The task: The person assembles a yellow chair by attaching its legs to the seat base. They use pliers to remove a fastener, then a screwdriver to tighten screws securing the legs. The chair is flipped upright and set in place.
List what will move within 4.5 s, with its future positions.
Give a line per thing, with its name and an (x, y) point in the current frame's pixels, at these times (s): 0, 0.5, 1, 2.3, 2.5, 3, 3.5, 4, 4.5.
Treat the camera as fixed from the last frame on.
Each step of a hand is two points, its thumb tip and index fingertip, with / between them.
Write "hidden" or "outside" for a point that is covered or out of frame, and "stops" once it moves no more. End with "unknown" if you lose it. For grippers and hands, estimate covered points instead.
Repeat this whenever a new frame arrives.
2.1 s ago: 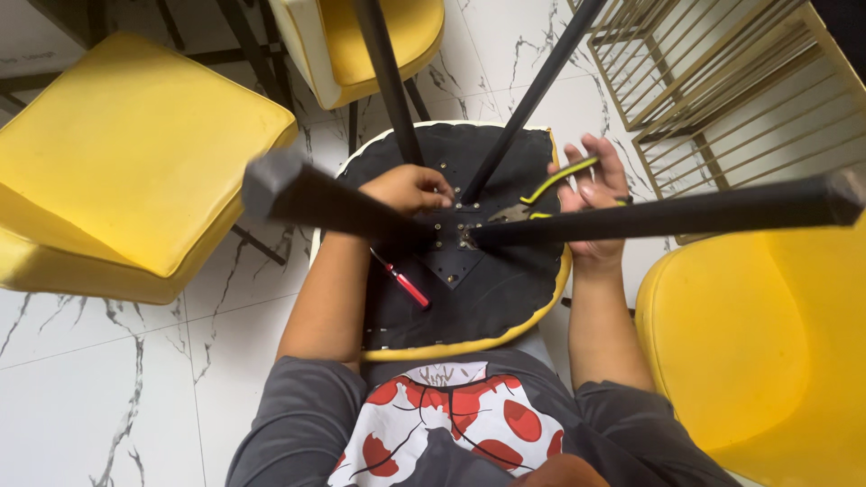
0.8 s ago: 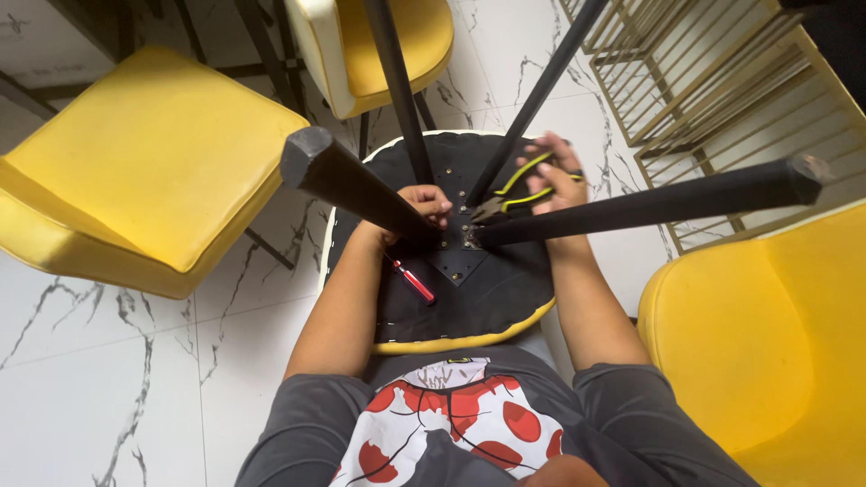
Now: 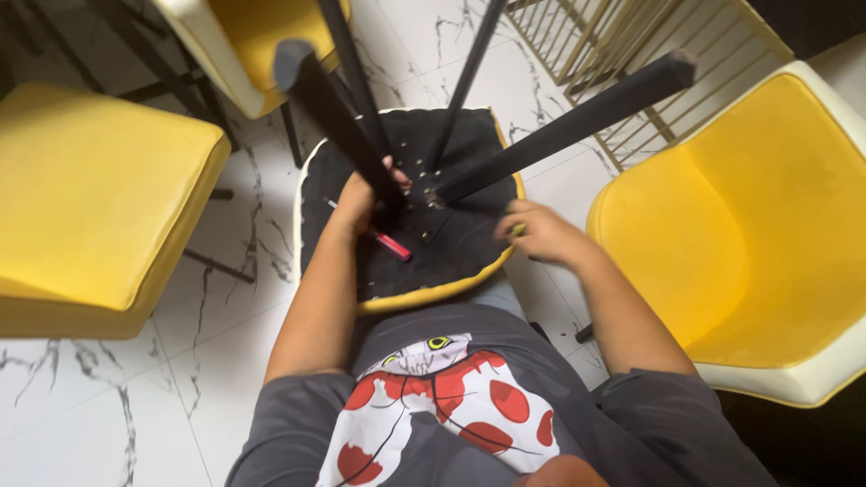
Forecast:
yellow and cream chair with black legs: (409, 210) (413, 205) (402, 206) (401, 200) (401, 200) (397, 188) (391, 152) (413, 137) (412, 135)
pliers with yellow and black handles: (518, 230) (449, 222) (377, 215) (256, 152) (242, 172) (268, 287) (265, 213) (274, 154) (277, 130)
red-handled screwdriver: (383, 239) (372, 226) (360, 213) (251, 200) (226, 207) (268, 304) (261, 233) (276, 168) (271, 146)
left hand: (388, 157)/(401, 178) (382, 167)/(403, 170) (353, 221)/(351, 193) (267, 189)/(253, 176) (255, 218)/(244, 214) (292, 287)/(306, 283) (286, 229)/(296, 227) (297, 174)/(304, 177) (292, 155)/(298, 168)
right hand: (515, 240)/(501, 237) (390, 227)/(387, 210) (379, 229)/(372, 203) (444, 285)/(417, 240) (439, 268)/(416, 229) (424, 231)/(408, 189) (451, 136)/(448, 106) (458, 115)/(458, 89) (455, 107)/(459, 80)

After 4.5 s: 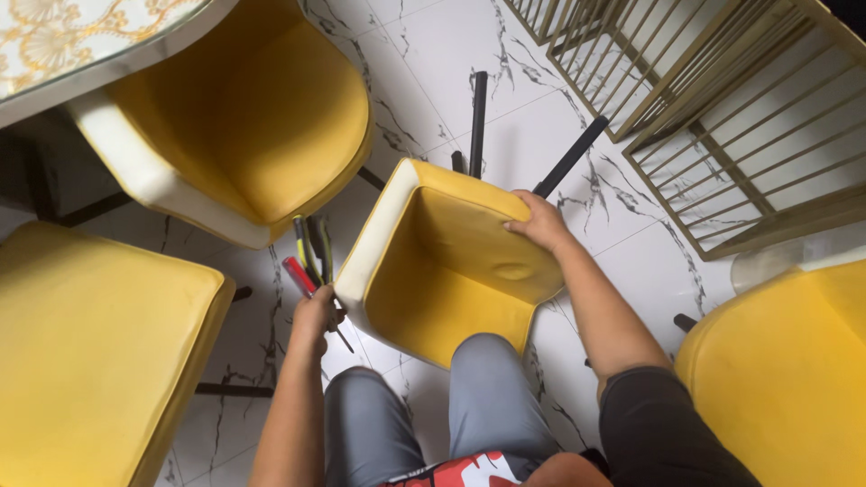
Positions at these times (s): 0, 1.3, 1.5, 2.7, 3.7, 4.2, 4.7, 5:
yellow and cream chair with black legs: (457, 257) (502, 201) (519, 166) (605, 87) (537, 70) (520, 56) (581, 100) (581, 100)
pliers with yellow and black handles: (315, 257) (318, 199) (325, 124) (494, 133) (389, 224) (389, 224) (447, 208) (507, 241)
red-handled screwdriver: (309, 288) (308, 232) (324, 168) (478, 167) (382, 247) (381, 247) (428, 235) (492, 262)
left hand: (329, 284)/(336, 293) (341, 232)/(346, 231) (360, 165)/(363, 153) (500, 174)/(487, 150) (399, 247)/(403, 249) (401, 251)/(405, 248) (452, 243)/(458, 237) (520, 268)/(529, 270)
right hand: (506, 226)/(510, 194) (532, 316)/(521, 324) (550, 305)/(545, 309) (579, 243)/(601, 189) (498, 107)/(530, 58) (478, 173)/(487, 132) (641, 346)/(659, 309) (653, 351)/(653, 322)

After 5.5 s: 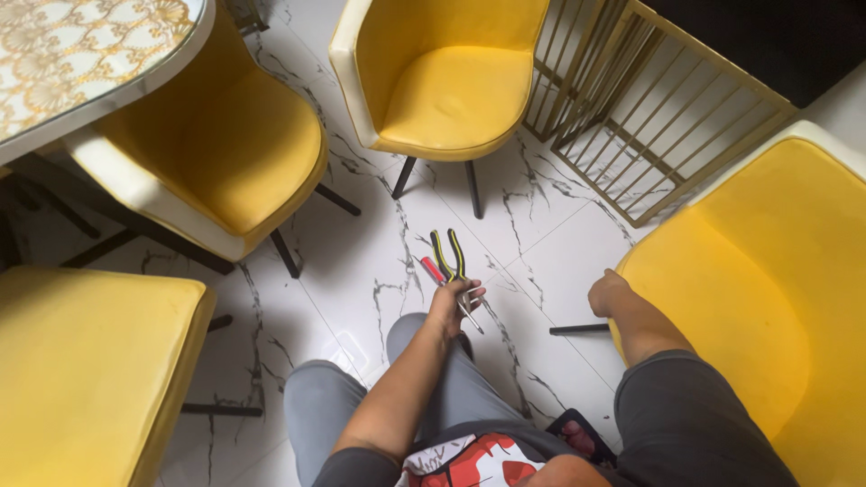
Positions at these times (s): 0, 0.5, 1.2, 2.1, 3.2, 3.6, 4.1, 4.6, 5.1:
yellow and cream chair with black legs: (758, 304) (723, 311) (705, 315) (571, 260) (541, 250) (528, 248) (416, 289) (397, 335) (426, 353)
pliers with yellow and black handles: (451, 261) (463, 253) (477, 255) (546, 207) (545, 203) (423, 241) (246, 366) (266, 417) (292, 470)
red-handled screwdriver: (441, 279) (452, 272) (465, 274) (512, 240) (497, 238) (367, 301) (235, 426) (259, 461) outside
left hand: (466, 282)/(474, 281) (479, 278)/(488, 278) (490, 281)/(499, 280) (550, 259)/(561, 238) (526, 267)/(526, 266) (423, 328)/(426, 276) (286, 405)/(289, 367) (293, 443)/(302, 428) outside/(319, 473)
right hand: (601, 304)/(603, 304) (563, 343)/(563, 339) (805, 231)/(834, 214) (668, 202)/(702, 192) (591, 246)/(566, 232) (658, 234)/(616, 208) (514, 302)/(515, 214) (404, 354)/(366, 344) (342, 446)/(324, 456)

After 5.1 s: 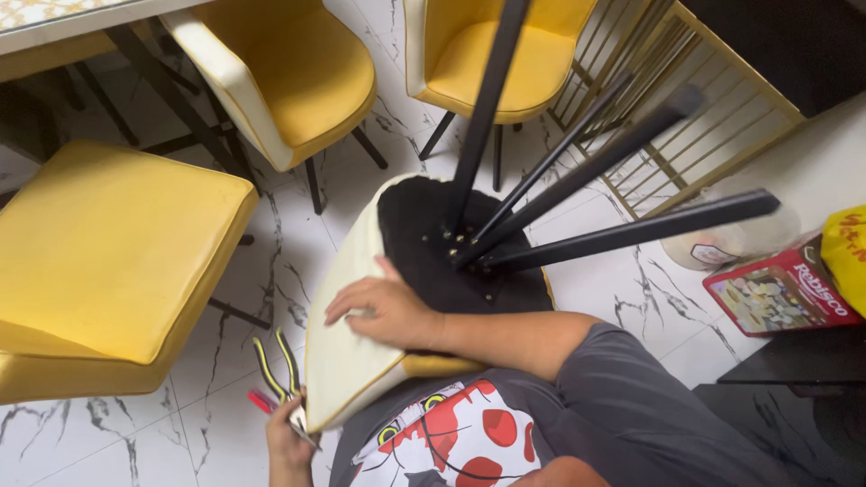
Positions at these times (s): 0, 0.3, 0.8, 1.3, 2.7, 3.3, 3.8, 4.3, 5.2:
yellow and cream chair with black legs: (433, 277) (427, 281) (414, 273) (370, 277) (387, 280) (386, 285) (378, 286) (375, 287) (385, 279)
pliers with yellow and black handles: (281, 373) (270, 369) (292, 155) (279, 199) (293, 190) (297, 243) (300, 289) (322, 338) (311, 344)
red-handled screwdriver: (271, 410) (251, 398) (260, 187) (269, 230) (441, 302) (428, 248) (434, 269) (433, 278) (423, 283)
left hand: (296, 395)/(305, 383) (283, 395)/(287, 382) (303, 207)/(321, 205) (301, 234)/(317, 232) (302, 259)/(310, 263) (316, 274)/(303, 292) (306, 310)/(284, 326) (318, 372)/(287, 362) (390, 315)/(400, 291)
right hand: (352, 321)/(335, 325) (320, 356)/(307, 362) (281, 340)/(266, 344) (307, 356)/(294, 367) (430, 306)/(427, 310) (410, 249)/(411, 239) (417, 254)/(428, 265) (412, 264)/(429, 278) (432, 234)/(426, 251)

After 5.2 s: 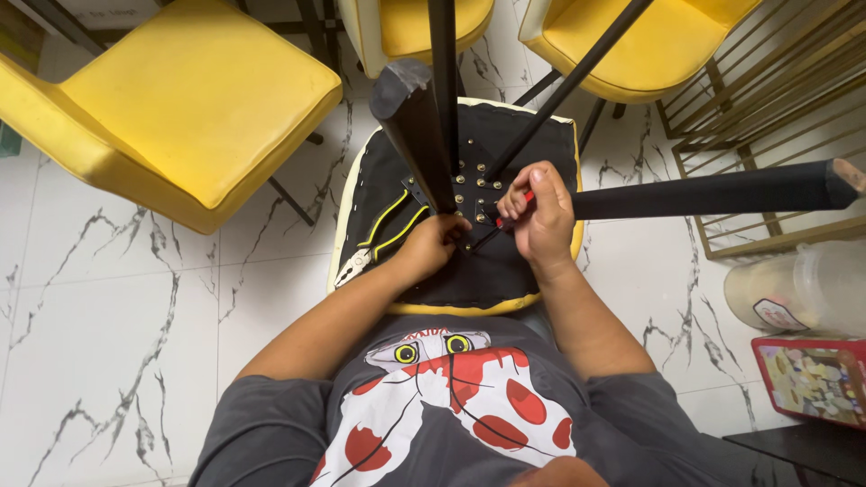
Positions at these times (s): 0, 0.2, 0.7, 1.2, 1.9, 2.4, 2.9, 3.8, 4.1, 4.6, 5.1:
red-handled screwdriver: (509, 216) (502, 218) (496, 222) (484, 231) (494, 229) (489, 230) (486, 227) (482, 220) (485, 221) (489, 223) (479, 207)
left hand: (450, 246)/(467, 227) (450, 246)/(468, 229) (454, 242)/(470, 233) (458, 242)/(474, 233) (456, 238)/(471, 231) (456, 238)/(473, 233) (472, 244)/(478, 237) (476, 239)/(478, 233) (483, 239)/(486, 228) (482, 235)/(478, 224) (477, 229)/(471, 221)
right hand: (538, 170)/(524, 187) (530, 165)/(519, 190) (520, 167)/(511, 193) (497, 192)/(492, 209) (514, 188)/(509, 206) (496, 195)/(492, 212) (479, 200)/(490, 215) (480, 192)/(481, 186) (480, 198)/(473, 201) (494, 173)/(492, 173) (475, 171)/(475, 164)

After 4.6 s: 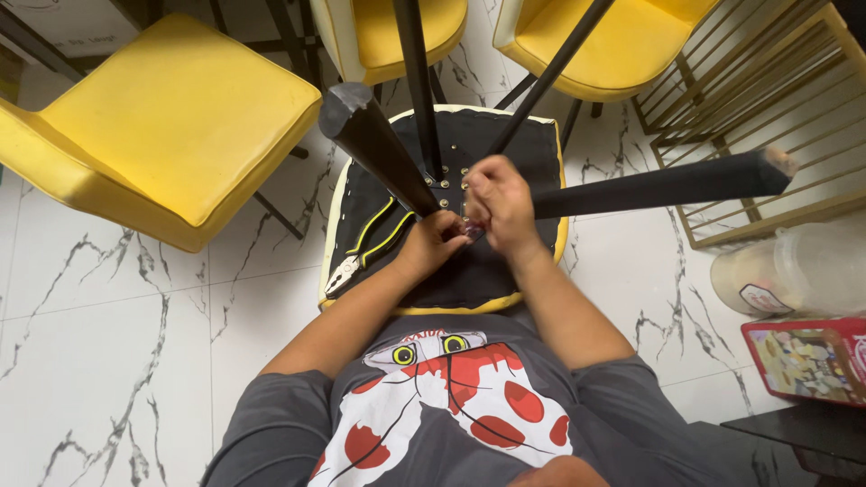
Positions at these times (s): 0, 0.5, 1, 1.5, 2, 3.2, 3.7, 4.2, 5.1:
pliers with yellow and black handles: (368, 246) (368, 246) (368, 246) (368, 246) (368, 246) (368, 246) (368, 246) (368, 246) (357, 206)
red-handled screwdriver: (472, 227) (462, 212) (463, 213) (480, 207) (479, 203) (473, 203) (466, 222) (465, 220) hidden
left hand: (467, 240)/(462, 229) (462, 234)/(455, 227) (463, 233)/(463, 222) (466, 235)/(468, 224) (468, 239)/(470, 228) (462, 240)/(469, 227) (462, 240)/(462, 224) (468, 248)/(461, 228) (384, 217)/(384, 213)
right hand: (473, 179)/(472, 179) (455, 178)/(455, 171) (457, 182)/(454, 171) (480, 160)/(470, 158) (476, 172)/(462, 161) (470, 172)/(467, 161) (462, 171)/(453, 174) (469, 172)/(473, 171) (424, 124)/(427, 127)

